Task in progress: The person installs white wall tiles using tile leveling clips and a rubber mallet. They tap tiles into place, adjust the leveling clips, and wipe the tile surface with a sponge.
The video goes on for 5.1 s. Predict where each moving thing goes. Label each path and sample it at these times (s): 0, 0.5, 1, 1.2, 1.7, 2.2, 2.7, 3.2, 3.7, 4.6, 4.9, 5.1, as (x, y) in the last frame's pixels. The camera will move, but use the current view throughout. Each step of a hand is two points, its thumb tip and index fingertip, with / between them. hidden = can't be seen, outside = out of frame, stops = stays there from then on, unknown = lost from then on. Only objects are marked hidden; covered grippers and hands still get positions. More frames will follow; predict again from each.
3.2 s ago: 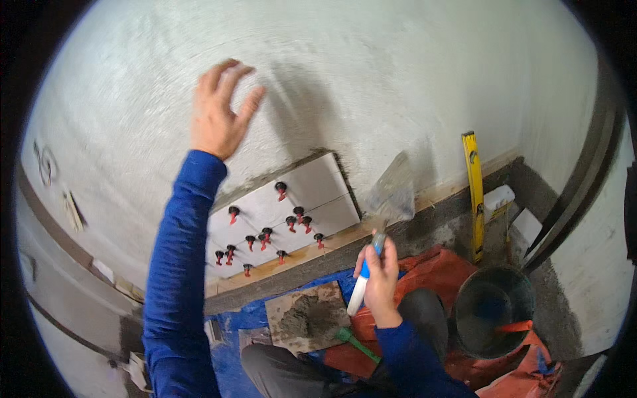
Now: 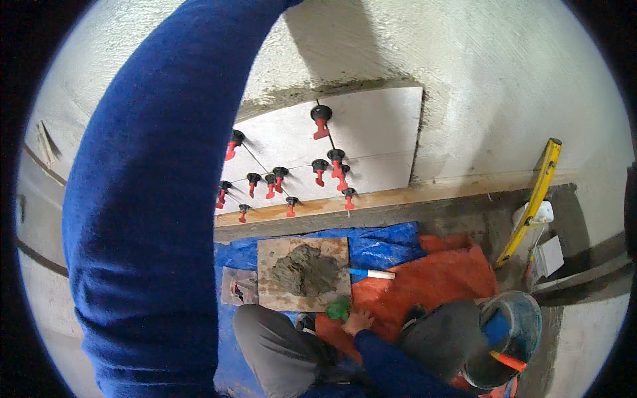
green rubber mallet: (344, 316) (325, 261) (461, 188) (450, 195) (393, 201) (396, 186) (413, 195) (402, 186) (460, 190) (445, 209) stops
right hand: (346, 323)/(351, 317) (335, 283)/(338, 260) (453, 181)/(447, 170) (439, 194)/(448, 178) (396, 212)/(407, 190) (392, 195)/(402, 176) (408, 204)/(420, 183) (399, 196)/(408, 178) (455, 186)/(446, 184) (452, 185)/(439, 192) (453, 185)/(443, 193) (452, 183)/(443, 186)

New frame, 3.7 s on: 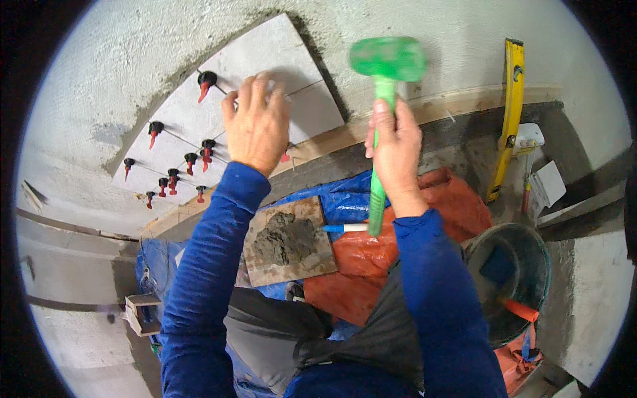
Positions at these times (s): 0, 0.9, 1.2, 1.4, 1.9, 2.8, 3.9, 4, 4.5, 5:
green rubber mallet: (384, 104) (375, 129) (376, 128) (375, 126) (363, 117) (368, 112) (352, 111) (360, 110) (357, 115) (383, 127)
left hand: (282, 106)/(278, 84) (327, 129)/(312, 92) (320, 127)/(306, 93) (322, 127)/(309, 92) (316, 120)/(301, 86) (235, 124)/(198, 116) unknown
right hand: (378, 102)/(372, 104) (378, 104)/(368, 117) (377, 102)/(371, 115) (373, 100)/(369, 108) (362, 92)/(355, 105) (368, 86)/(359, 96) (351, 86)/(345, 103) (363, 82)/(355, 100) (361, 86)/(352, 102) (389, 100)/(381, 111)

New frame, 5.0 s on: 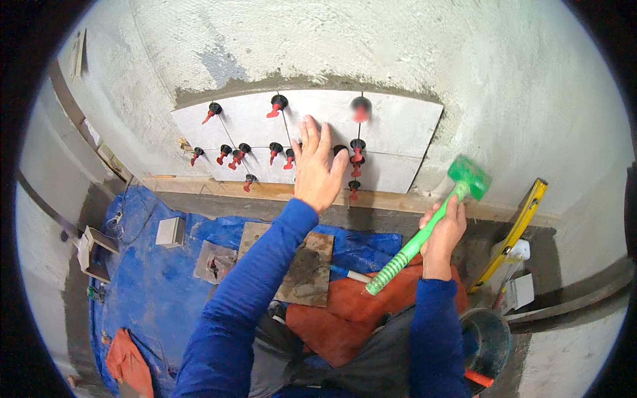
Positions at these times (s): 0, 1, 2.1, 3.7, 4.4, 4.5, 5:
green rubber mallet: (443, 211) (440, 238) (463, 237) (374, 277) (383, 292) (384, 294) (390, 303)
left hand: (345, 156)/(321, 125) (224, 183)/(229, 177) (238, 203)/(246, 203) (249, 138)/(226, 134) (229, 137)/(223, 136) (219, 151)/(216, 150) (218, 159)/(216, 158)
right hand: (456, 195)/(446, 200) (464, 213)/(459, 213) (464, 224)/(461, 222) (375, 304)/(377, 271) (396, 319)/(399, 305) (397, 323)/(400, 308) (396, 326)/(401, 307)

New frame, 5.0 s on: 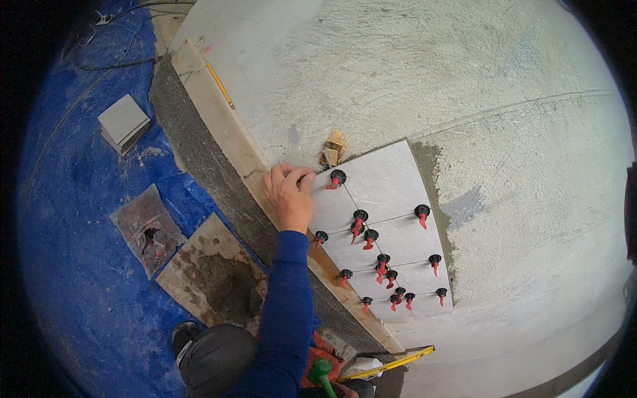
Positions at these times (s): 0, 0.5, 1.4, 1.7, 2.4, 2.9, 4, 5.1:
green rubber mallet: (323, 378) (323, 378) (331, 393) (330, 393) outside outside (241, 355) (243, 361)
left hand: (312, 178)/(309, 172) (311, 180)/(309, 177) (272, 193)/(269, 194) (290, 198)/(284, 196) (291, 212)/(282, 198) (358, 231)/(347, 222) (338, 263)/(329, 255) (352, 282)/(344, 276)
right hand: (329, 397)/(330, 384) (328, 397)/(329, 385) outside/(330, 386) outside/(331, 385) outside/(331, 392) outside/(332, 395) (237, 360)/(241, 341) (298, 369)/(301, 355)

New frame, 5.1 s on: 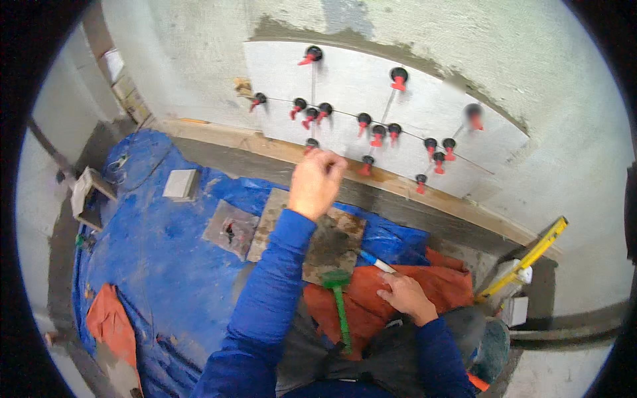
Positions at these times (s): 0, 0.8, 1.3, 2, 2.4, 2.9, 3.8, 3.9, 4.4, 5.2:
left hand: (344, 163)/(339, 164) (256, 144)/(259, 159) (174, 162)/(181, 168) (229, 165)/(233, 175) (242, 160)/(245, 170) (230, 161)/(234, 168) (310, 228)/(302, 223) (310, 229)/(300, 223) (305, 230)/(297, 224) (285, 214)/(275, 222)
right hand: (383, 293)/(385, 276) (414, 267)/(420, 258) (416, 269)/(422, 259) (397, 279)/(402, 270) (392, 279)/(398, 271) (384, 276)/(390, 267) (396, 289)/(399, 273) (396, 289)/(399, 274) (394, 289)/(398, 273) (383, 286)/(388, 276)

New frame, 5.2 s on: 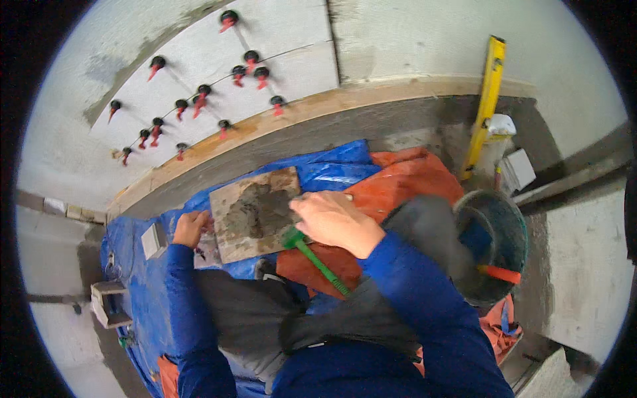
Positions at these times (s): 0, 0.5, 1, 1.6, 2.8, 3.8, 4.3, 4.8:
left hand: (205, 213)/(206, 224) (194, 213)/(195, 211) (202, 209)/(200, 200) (209, 207)/(209, 202) (224, 232)/(220, 227) (275, 237)/(274, 228) (193, 272)/(197, 271) outside
right hand: (300, 224)/(301, 211) (286, 214)/(286, 210) (291, 170)/(297, 168) (438, 238)/(437, 238) (471, 220)/(479, 214) (316, 220)/(323, 215) (224, 238)/(237, 231) (139, 196)/(141, 194)

